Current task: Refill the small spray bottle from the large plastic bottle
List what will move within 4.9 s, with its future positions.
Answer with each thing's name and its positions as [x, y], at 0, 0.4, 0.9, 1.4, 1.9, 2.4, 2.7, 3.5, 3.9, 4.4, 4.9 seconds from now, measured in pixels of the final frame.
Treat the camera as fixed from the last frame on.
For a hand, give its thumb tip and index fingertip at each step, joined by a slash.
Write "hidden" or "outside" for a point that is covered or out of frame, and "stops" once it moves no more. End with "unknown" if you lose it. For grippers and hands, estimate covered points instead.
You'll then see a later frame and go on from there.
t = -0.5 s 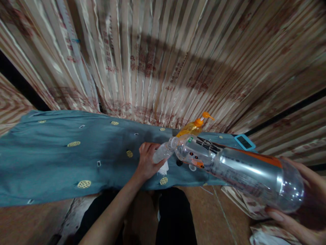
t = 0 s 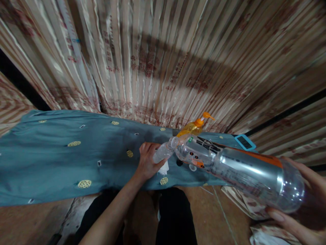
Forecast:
right hand: [257, 199]/[289, 162] [259, 200]/[293, 161] [256, 199]/[290, 160] [257, 198]/[290, 159] [260, 197]/[293, 158] stops

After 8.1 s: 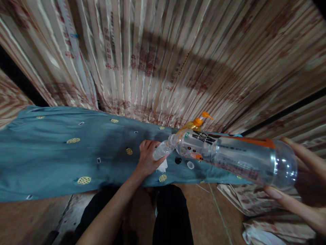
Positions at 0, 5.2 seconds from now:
right hand: [259, 182]/[285, 144] [261, 183]/[285, 137]

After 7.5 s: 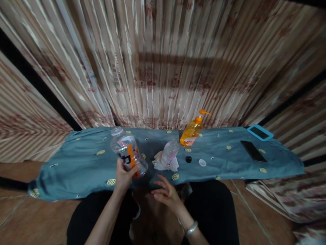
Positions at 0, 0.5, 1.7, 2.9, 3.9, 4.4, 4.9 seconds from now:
large clear bottle with orange label: [128, 154] [131, 146] [130, 150] [131, 150] [134, 150] stops
white bottle cap: [202, 163] [202, 163] [129, 133] [128, 135] [130, 133] stops
small black cap: [188, 159] [188, 159] [188, 159] [188, 159] [190, 157] [179, 138] [174, 139]
left hand: [140, 163]/[128, 158] [140, 156]/[126, 149] [141, 158]/[131, 150] [141, 159]/[131, 149] [144, 173]/[137, 166] [174, 154]/[167, 143] [173, 155]/[168, 146]
right hand: [156, 188]/[155, 177] [195, 161]/[198, 155] [123, 138]/[123, 129] [127, 142]/[126, 135] [186, 161]/[187, 155] [176, 145]/[175, 137] [170, 145]/[171, 139]

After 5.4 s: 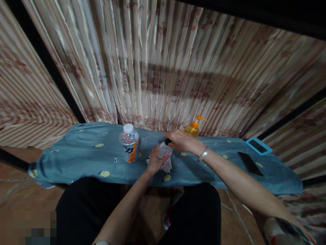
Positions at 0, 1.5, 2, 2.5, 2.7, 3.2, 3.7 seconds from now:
white tissue: [166, 165] [166, 165] [166, 165] [166, 165] [166, 165] [166, 166] [182, 158]
right hand: [165, 146]/[165, 139] [165, 145]/[165, 138] [165, 144]/[166, 137] [163, 147]/[163, 140] [164, 144]/[165, 138] [163, 158]/[166, 154] [176, 152]/[176, 149]

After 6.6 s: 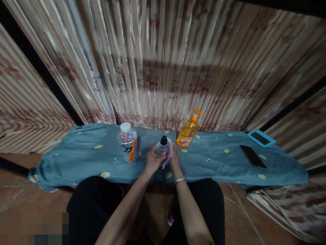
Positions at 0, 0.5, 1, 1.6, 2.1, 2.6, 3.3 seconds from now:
large clear bottle with orange label: [128, 144] [128, 144] [128, 144] [128, 144] [128, 144] [128, 143] [120, 137]
small clear bottle with pink label: [161, 150] [158, 145] [162, 144] [188, 145] [187, 144] stops
white bottle cap: [125, 127] [125, 127] [125, 127] [125, 127] [125, 127] [126, 127] [116, 122]
small black cap: [164, 140] [160, 133] [166, 132] [195, 133] [194, 133] stops
white tissue: [169, 153] [161, 164] [158, 168] [162, 160] [158, 162] [156, 161] [135, 148]
left hand: [165, 154]/[162, 145] [164, 149]/[158, 140] [168, 147]/[162, 138] [163, 158]/[162, 148] [136, 169]/[136, 164] [137, 155]/[122, 144] [130, 151]/[121, 145]
right hand: [164, 144]/[165, 142] [155, 149]/[155, 147] [160, 154]/[163, 146] [185, 148]/[189, 146] [183, 146]/[188, 144] [156, 168]/[160, 158] [131, 151]/[134, 144]

